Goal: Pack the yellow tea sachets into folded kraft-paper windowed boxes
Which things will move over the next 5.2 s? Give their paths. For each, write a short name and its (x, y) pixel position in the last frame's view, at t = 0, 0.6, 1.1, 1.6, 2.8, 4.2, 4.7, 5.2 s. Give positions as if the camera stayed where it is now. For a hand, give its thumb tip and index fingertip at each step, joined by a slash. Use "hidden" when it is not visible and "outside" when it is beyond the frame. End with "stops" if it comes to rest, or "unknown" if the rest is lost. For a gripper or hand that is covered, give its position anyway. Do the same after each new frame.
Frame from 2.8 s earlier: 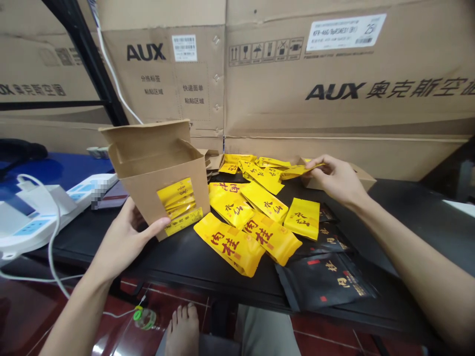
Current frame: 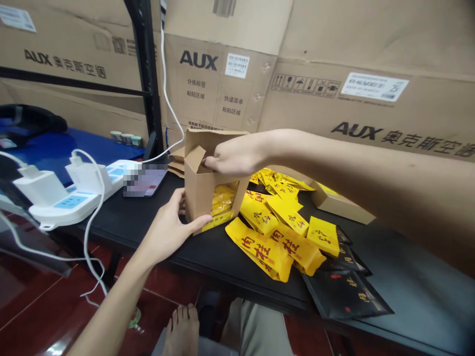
yellow tea sachet: hidden (295, 183) (295, 183) (303, 187) (325, 194) (244, 153) hidden hidden
right hand: (203, 163)/(213, 171) (288, 169)/(290, 169) (308, 199)/(306, 202) (311, 189)/(309, 190) (330, 195)/(336, 197) (248, 152)/(249, 150) (196, 165)/(200, 149) (193, 160)/(199, 165)

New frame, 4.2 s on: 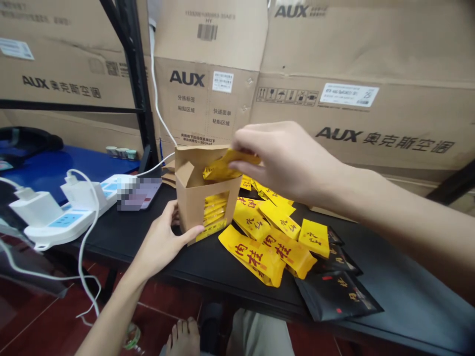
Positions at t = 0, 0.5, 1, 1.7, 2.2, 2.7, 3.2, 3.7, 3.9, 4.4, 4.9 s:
yellow tea sachet: (229, 165) hidden hidden hidden (205, 186) hidden hidden hidden (202, 184) (205, 184) (201, 184)
right hand: (231, 165)/(233, 162) (185, 179)/(189, 163) (182, 173)/(189, 178) (192, 179)/(209, 191) (202, 175)/(218, 181) (188, 185)/(202, 188) (200, 186)/(210, 190) unknown

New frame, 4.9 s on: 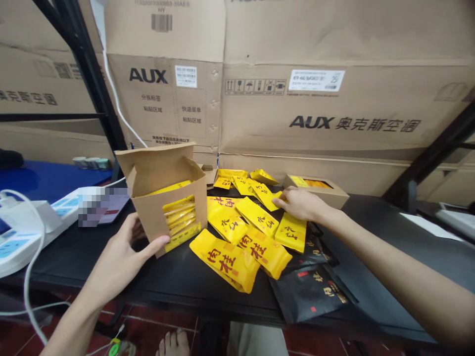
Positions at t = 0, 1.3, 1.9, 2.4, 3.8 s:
yellow Shuixian tea sachet: (292, 232) (296, 245) stops
yellow Shuixian tea sachet: (258, 216) (272, 233) (270, 224) (266, 220) (266, 220)
yellow Shuixian tea sachet: (228, 223) (226, 224) (240, 211) (238, 215) (238, 215)
left hand: (168, 233)/(156, 214) (167, 233)/(155, 213) (163, 227)/(145, 203) unknown
right hand: (273, 198)/(280, 201) (224, 223)/(220, 202) (232, 195)/(230, 187) (180, 145)/(185, 147) (178, 192)/(161, 180)

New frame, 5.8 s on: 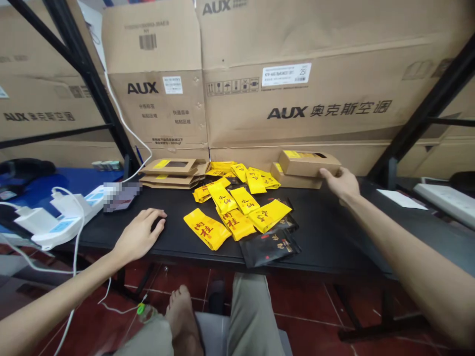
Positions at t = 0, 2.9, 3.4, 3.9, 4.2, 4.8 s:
kraft-paper windowed box: (172, 166) (172, 166) (178, 168) (228, 165) (241, 167) (237, 176)
left hand: (164, 219)/(166, 219) (166, 182)/(161, 175) (173, 173)/(178, 172) (221, 183)/(234, 174) (223, 167)/(218, 151) (215, 165)/(213, 161)
right hand: (320, 168)/(328, 171) (346, 229)/(351, 228) (333, 218)/(331, 216) (236, 177)/(237, 178) (253, 168)/(259, 162) (253, 171)/(249, 173)

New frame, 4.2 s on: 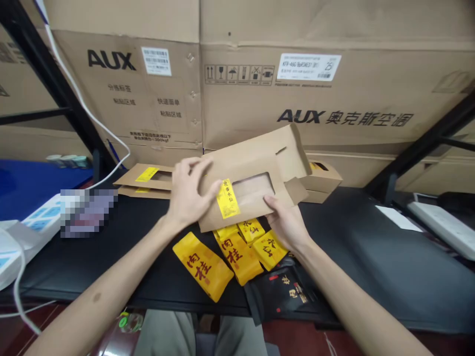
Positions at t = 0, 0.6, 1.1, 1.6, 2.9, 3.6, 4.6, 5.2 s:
kraft-paper windowed box: (245, 184) (239, 193) (243, 185) (241, 178) (238, 184) (241, 193) stops
left hand: (223, 187)/(216, 164) (214, 183)/(208, 172) (216, 184)/(222, 184) (211, 178)/(220, 179) (215, 198)/(223, 178) (219, 204)/(227, 180) (220, 211)/(224, 180) (222, 215)/(225, 181)
right hand: (262, 193)/(266, 178) (263, 197)/(255, 193) (266, 193)/(261, 193) (253, 217)/(266, 178) (247, 231)/(254, 190) (256, 215)/(258, 188) (257, 212)/(263, 201) (255, 212)/(260, 201)

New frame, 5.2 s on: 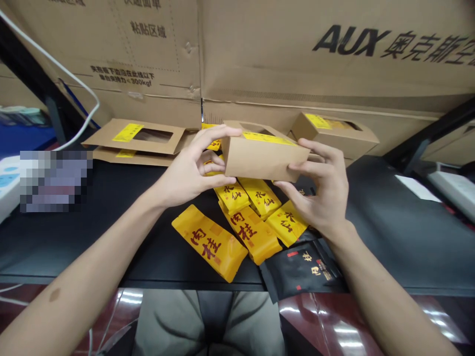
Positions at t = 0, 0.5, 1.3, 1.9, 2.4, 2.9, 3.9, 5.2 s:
left hand: (236, 184)/(241, 136) (238, 182)/(240, 138) (235, 186)/(240, 136) (237, 185)/(240, 137) (235, 185)/(240, 137) (237, 185)/(240, 136) (240, 180)/(240, 127) (242, 177)/(235, 126)
right hand: (275, 181)/(287, 167) (275, 181)/(287, 166) (274, 182)/(286, 165) (273, 181)/(284, 166) (272, 183)/(284, 166) (272, 183)/(285, 166) (276, 182)/(290, 163) (277, 187)/(302, 153)

